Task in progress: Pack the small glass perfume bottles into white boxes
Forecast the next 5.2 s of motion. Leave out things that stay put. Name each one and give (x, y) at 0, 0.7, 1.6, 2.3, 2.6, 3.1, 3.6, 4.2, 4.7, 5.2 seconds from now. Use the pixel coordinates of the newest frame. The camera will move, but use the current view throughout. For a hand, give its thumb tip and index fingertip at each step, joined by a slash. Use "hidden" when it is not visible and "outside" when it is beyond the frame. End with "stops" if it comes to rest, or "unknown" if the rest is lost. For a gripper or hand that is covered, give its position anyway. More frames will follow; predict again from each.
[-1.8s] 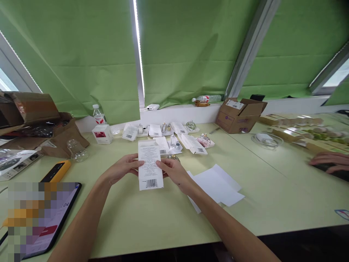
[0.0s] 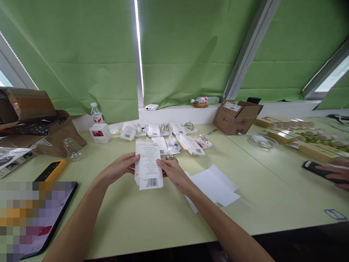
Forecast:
white printed perfume carton: (149, 165) (148, 167) (144, 162) (146, 164) (145, 161) (146, 157) (144, 156) (146, 157) (150, 156) (150, 155)
left hand: (141, 156)/(148, 156) (142, 158)/(150, 155) (145, 155)/(147, 147) (143, 154)/(148, 151) (142, 153)/(145, 150) (140, 153)/(143, 148) (138, 150)/(140, 144) (138, 150)/(143, 145) (143, 165)/(146, 146) (144, 162)/(146, 146)
right hand: (157, 159)/(151, 166) (156, 161)/(151, 173) (148, 174)/(148, 161) (152, 166)/(146, 167) (152, 167)/(148, 161) (156, 162)/(157, 150) (154, 168)/(151, 153) (156, 168)/(152, 155) (160, 162)/(156, 152) (160, 162)/(157, 148)

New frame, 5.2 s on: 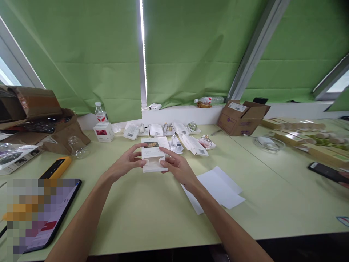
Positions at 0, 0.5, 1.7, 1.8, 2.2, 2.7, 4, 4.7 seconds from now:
right hand: (163, 162)/(161, 148) (163, 162)/(159, 150) (163, 161)/(159, 152) (162, 161)/(159, 152) (163, 159)/(159, 150) (158, 172)/(158, 150) (162, 162)/(158, 153) (161, 165)/(158, 153)

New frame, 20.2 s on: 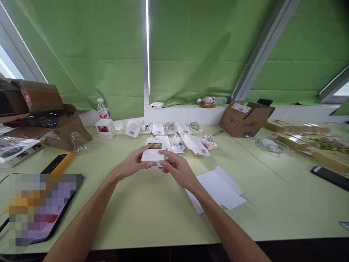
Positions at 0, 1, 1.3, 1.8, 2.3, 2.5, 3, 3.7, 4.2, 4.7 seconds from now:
white printed perfume carton: (153, 152) (154, 153) (155, 152) (153, 150) (153, 152) (153, 155) (151, 162) (150, 167) (143, 170) (132, 170)
left hand: (154, 163)/(155, 145) (152, 155)/(155, 145) (152, 155)/(152, 142) (148, 151)/(148, 141) (146, 147)/(153, 148) (148, 149)/(154, 151) (151, 156)/(156, 151) (154, 162)/(155, 151) (149, 159)/(149, 158) (134, 153)/(128, 149)
right hand: (162, 161)/(159, 153) (162, 162)/(159, 153) (162, 161)/(161, 148) (162, 161)/(163, 147) (162, 161)/(158, 154) (161, 162)/(156, 162) (158, 166)/(158, 176) (157, 172)/(155, 180) (156, 177)/(160, 186) (157, 175)/(161, 186)

